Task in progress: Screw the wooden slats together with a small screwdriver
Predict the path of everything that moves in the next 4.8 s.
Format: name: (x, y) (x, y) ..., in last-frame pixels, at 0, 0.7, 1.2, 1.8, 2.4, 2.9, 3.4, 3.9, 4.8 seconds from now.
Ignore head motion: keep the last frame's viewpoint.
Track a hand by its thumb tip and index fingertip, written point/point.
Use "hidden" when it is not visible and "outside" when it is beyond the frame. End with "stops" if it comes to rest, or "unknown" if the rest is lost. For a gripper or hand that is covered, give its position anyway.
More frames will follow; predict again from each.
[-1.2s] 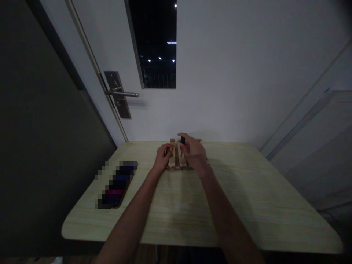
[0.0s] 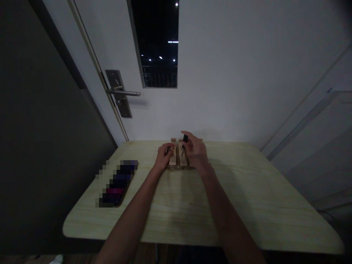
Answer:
small black-handled screwdriver: (185, 141) (186, 141) (185, 141) (184, 141) (185, 142) (186, 142) (184, 141) (184, 140) (176, 140)
right hand: (185, 143)/(181, 133) (186, 145)/(181, 135) (186, 144)/(181, 133) (184, 144)/(180, 133) (184, 144)/(179, 134) (185, 145)/(183, 132) (185, 143)/(181, 134) (184, 142)/(181, 132) (177, 142)/(172, 134)

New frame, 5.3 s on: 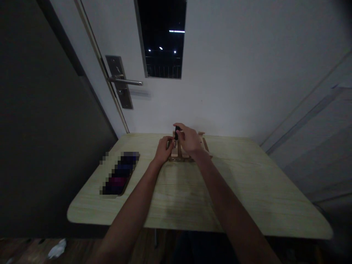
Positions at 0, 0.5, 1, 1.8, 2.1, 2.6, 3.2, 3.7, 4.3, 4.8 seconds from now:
right hand: (178, 131)/(173, 126) (178, 132)/(173, 127) (177, 131)/(182, 130) (181, 135)/(174, 130) (177, 132)/(176, 133) (177, 129)/(176, 130) (179, 130)/(172, 130) (177, 132)/(176, 131) (182, 130)/(172, 129) (181, 131)/(174, 129)

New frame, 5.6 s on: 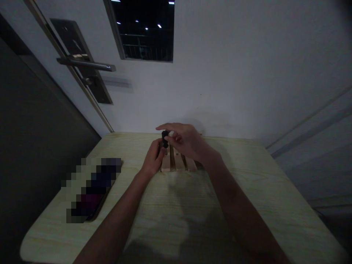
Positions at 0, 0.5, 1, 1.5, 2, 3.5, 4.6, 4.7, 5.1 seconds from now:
right hand: (168, 137)/(158, 131) (165, 141)/(167, 134) (170, 141)/(157, 134) (167, 139)/(164, 140) (169, 139)/(160, 134) (169, 144)/(167, 139) stops

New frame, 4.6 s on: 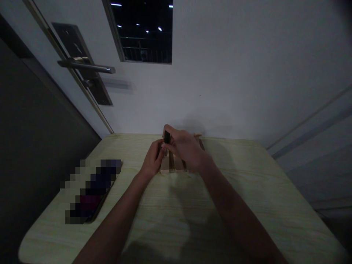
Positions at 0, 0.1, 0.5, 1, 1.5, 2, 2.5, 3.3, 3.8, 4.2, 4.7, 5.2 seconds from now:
small black-handled screwdriver: (167, 139) (167, 139) (166, 139) (165, 139) (165, 139) (164, 139) (163, 138) (171, 133) (171, 134) (170, 134) (170, 136) (168, 138)
right hand: (165, 146)/(165, 141) (165, 146)/(165, 140) (166, 146)/(163, 140) (167, 146)/(161, 138) (166, 145)/(158, 131) (165, 146)/(159, 137) (162, 144)/(162, 134) (171, 134)/(167, 130) (171, 135)/(168, 132) (171, 136)/(165, 132) (173, 136)/(163, 134) (175, 142)/(161, 135)

